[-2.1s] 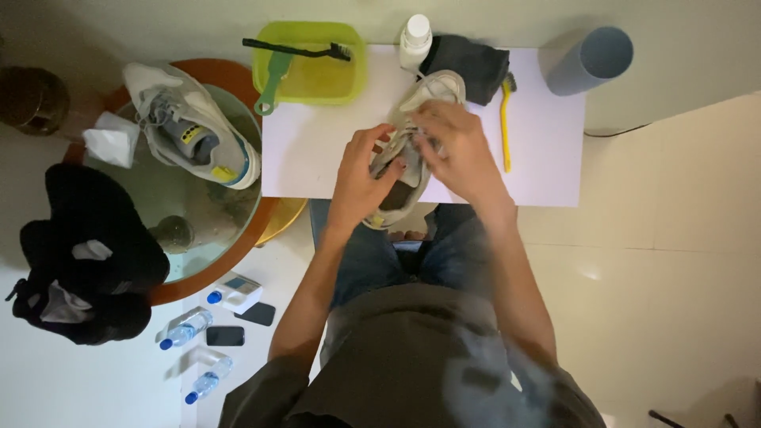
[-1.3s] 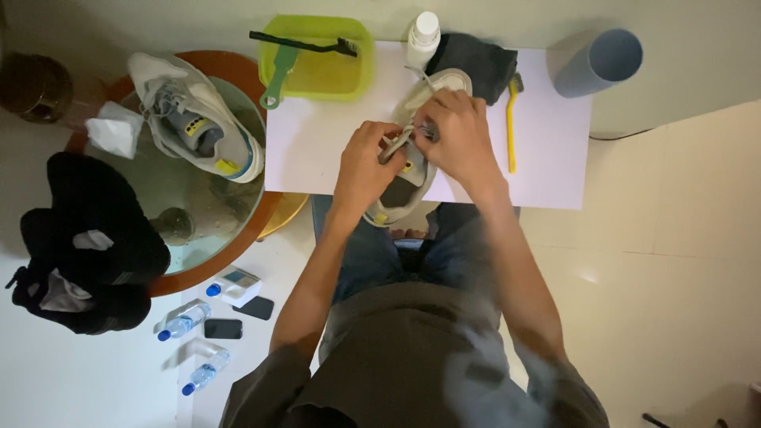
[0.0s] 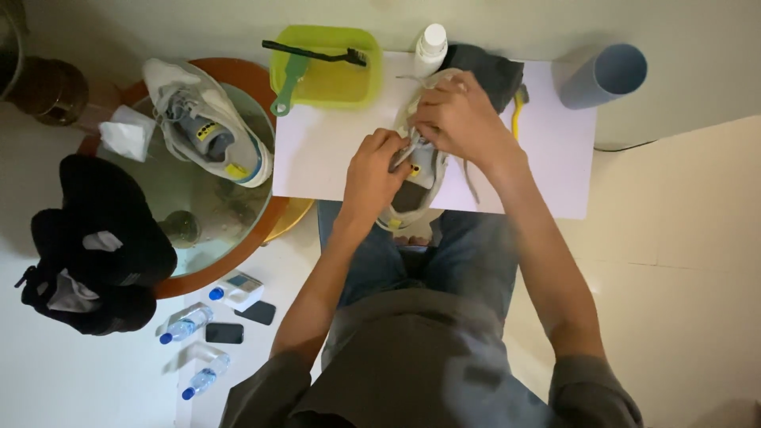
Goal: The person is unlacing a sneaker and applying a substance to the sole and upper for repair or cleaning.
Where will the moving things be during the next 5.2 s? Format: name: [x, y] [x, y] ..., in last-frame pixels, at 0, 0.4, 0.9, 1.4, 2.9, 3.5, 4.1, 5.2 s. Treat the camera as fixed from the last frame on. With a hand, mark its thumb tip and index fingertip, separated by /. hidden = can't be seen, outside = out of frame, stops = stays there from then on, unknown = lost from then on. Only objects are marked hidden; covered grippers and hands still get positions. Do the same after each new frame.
white and grey sneaker: [422, 155] [424, 151] [424, 154] [423, 158] [425, 157] [430, 155] [428, 157] [440, 144]
light grey shoelace: [423, 138] [436, 125] [421, 130] [432, 133] [439, 136] [442, 137] [441, 131] [458, 139]
left hand: [406, 163]/[406, 144] [407, 163]/[409, 143] [407, 159]/[409, 149] [408, 165]/[409, 153] [410, 165]/[414, 148] [414, 160]/[425, 134] [425, 156]/[427, 139] [442, 182]/[423, 169]
right hand: [420, 118]/[420, 127] [458, 95]/[445, 66] [418, 127]/[422, 127] [431, 95]/[427, 97] [459, 104]/[451, 81] [446, 153]/[443, 147] [443, 118]/[433, 106] [470, 139]/[464, 142]

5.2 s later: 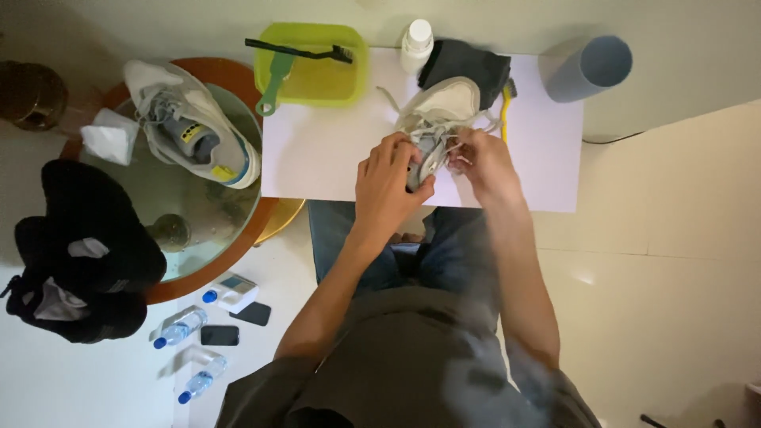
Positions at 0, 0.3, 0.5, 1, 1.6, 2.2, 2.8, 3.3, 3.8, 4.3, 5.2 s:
white and grey sneaker: [429, 140] [431, 140] [432, 143] [432, 141] [432, 142] [432, 141] [433, 140] [427, 148] [423, 150] [424, 149] [425, 155]
light grey shoelace: [447, 134] [447, 135] [453, 142] [452, 140] [449, 153] [457, 155] [455, 131] [454, 141] [442, 140] [453, 142] [453, 162]
left hand: [433, 178]/[413, 165] [432, 174]/[415, 166] [430, 175]/[414, 168] [428, 171]/[415, 163] [428, 171]/[415, 164] [430, 170]/[416, 163] [430, 170]/[416, 163] [425, 149]/[414, 132] [409, 151]/[411, 131] [410, 154]/[412, 144] [413, 155]/[413, 147]
right hand: [459, 134]/[454, 137] [466, 142]/[456, 143] [466, 143]/[454, 151] [481, 142]/[475, 152] [460, 196]/[458, 211] [491, 212]/[479, 237] [450, 157]/[451, 145] [483, 158]/[502, 126] [433, 135]/[435, 124] [450, 91]/[456, 88] [428, 127]/[421, 128]

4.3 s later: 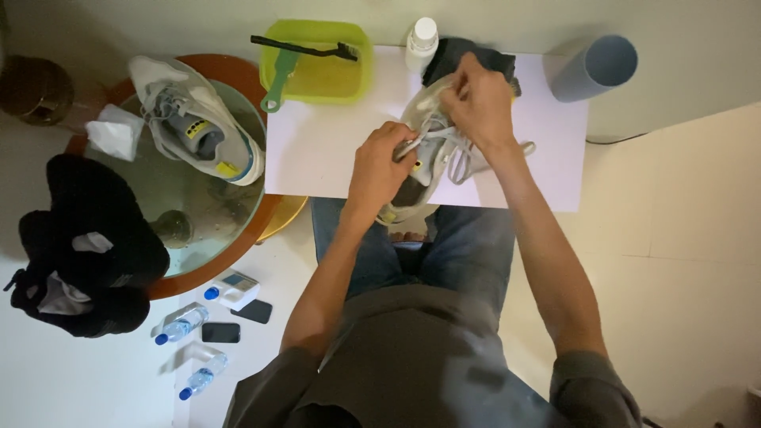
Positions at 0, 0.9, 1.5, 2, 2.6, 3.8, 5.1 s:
white and grey sneaker: [426, 149] [427, 155] [426, 156] [429, 152] [429, 154] [428, 155] [442, 144]
light grey shoelace: [455, 141] [455, 161] [456, 156] [457, 129] [455, 136] [441, 127] [451, 129]
left hand: [412, 153]/[415, 143] [415, 154]/[415, 147] [416, 156]/[417, 146] [416, 154]/[417, 146] [416, 153]/[417, 143] [413, 154]/[415, 146] [454, 167]/[430, 160]
right hand: [452, 91]/[458, 88] [431, 126]/[423, 128] [442, 105]/[410, 84] [473, 61]/[464, 60] [448, 101]/[434, 96] [434, 101]/[428, 93] [457, 143]/[453, 134]

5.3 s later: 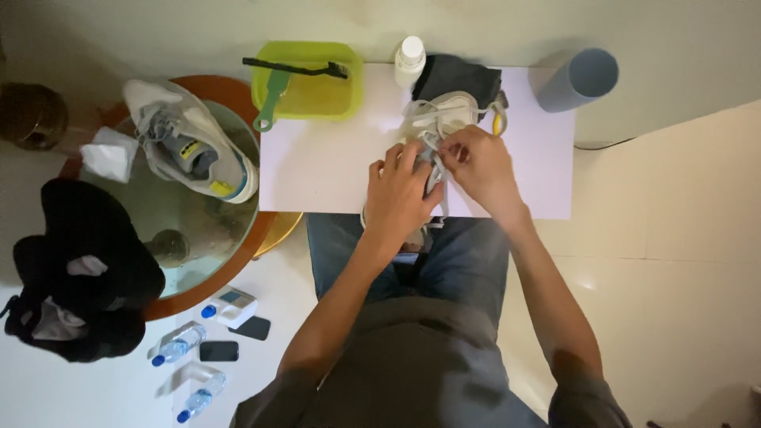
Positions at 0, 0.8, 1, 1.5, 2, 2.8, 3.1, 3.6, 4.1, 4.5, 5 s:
light grey shoelace: [436, 139] [439, 139] [441, 151] [440, 157] [445, 161] [450, 160] [451, 147] [458, 172] [445, 158] [444, 156] [435, 156]
left hand: [440, 183]/[423, 176] [423, 171]/[412, 169] [423, 180]/[411, 173] [413, 186]/[401, 180] [416, 185]/[402, 179] [417, 181]/[408, 177] [418, 183]/[406, 177] [418, 183]/[407, 181] [418, 184]/[408, 182] [420, 185]/[408, 182] [438, 195]/[426, 186]
right hand: [443, 153]/[444, 149] [452, 147]/[444, 150] [461, 159]/[455, 164] [469, 160]/[457, 177] [486, 179]/[475, 183] [522, 169]/[520, 174] [530, 153]/[526, 151] [470, 195]/[479, 180] [457, 173]/[453, 180] [455, 161]/[461, 148] [437, 155]/[441, 146]

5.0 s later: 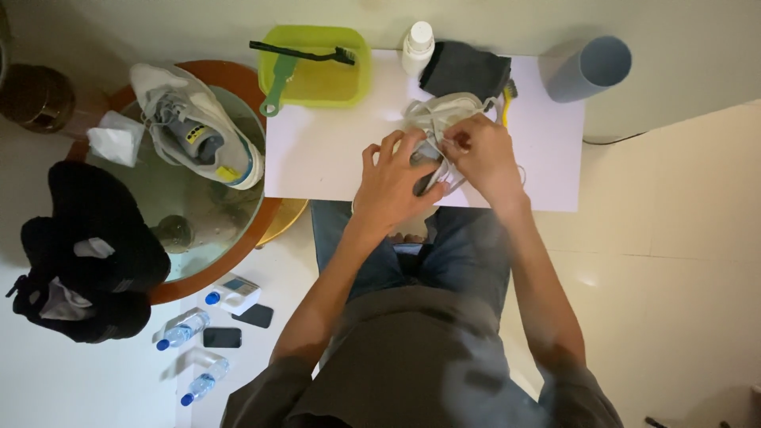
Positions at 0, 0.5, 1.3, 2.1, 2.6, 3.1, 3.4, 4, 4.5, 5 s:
light grey shoelace: [441, 145] [447, 148] [456, 150] [440, 137] [444, 137] [439, 138] [459, 138] [454, 124] [452, 130] [444, 139]
left hand: [443, 184]/[431, 175] [424, 157]/[429, 132] [421, 143]/[423, 126] [425, 150]/[419, 135] stops
right hand: [443, 144]/[447, 135] [447, 143]/[455, 141] [466, 129]/[463, 139] [450, 130]/[442, 127] [451, 116]/[458, 116] [442, 125]/[444, 125] [468, 103]/[466, 79] [497, 86]/[492, 73] [473, 97]/[468, 95] [448, 109]/[445, 114]

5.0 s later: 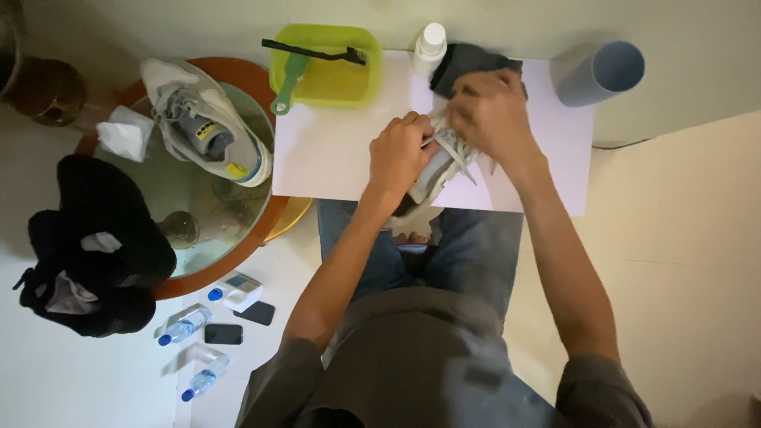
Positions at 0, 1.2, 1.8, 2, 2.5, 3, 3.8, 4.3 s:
white and grey sneaker: [436, 158] [441, 156] [448, 153] [448, 151] stops
light grey shoelace: [454, 139] [480, 116] [480, 123] [480, 124] [487, 118] [493, 113] [490, 113] [490, 127]
left hand: [436, 146]/[427, 138] [432, 141]/[435, 126] [459, 172]/[444, 161] [456, 169]/[443, 162] [449, 169]/[442, 163] stops
right hand: [459, 109]/[455, 114] [505, 123]/[501, 110] [490, 129]/[483, 130] [481, 142]/[479, 146] [520, 115]/[514, 125] [541, 104]/[529, 114] [556, 111]/[544, 109] [491, 169]/[492, 183]

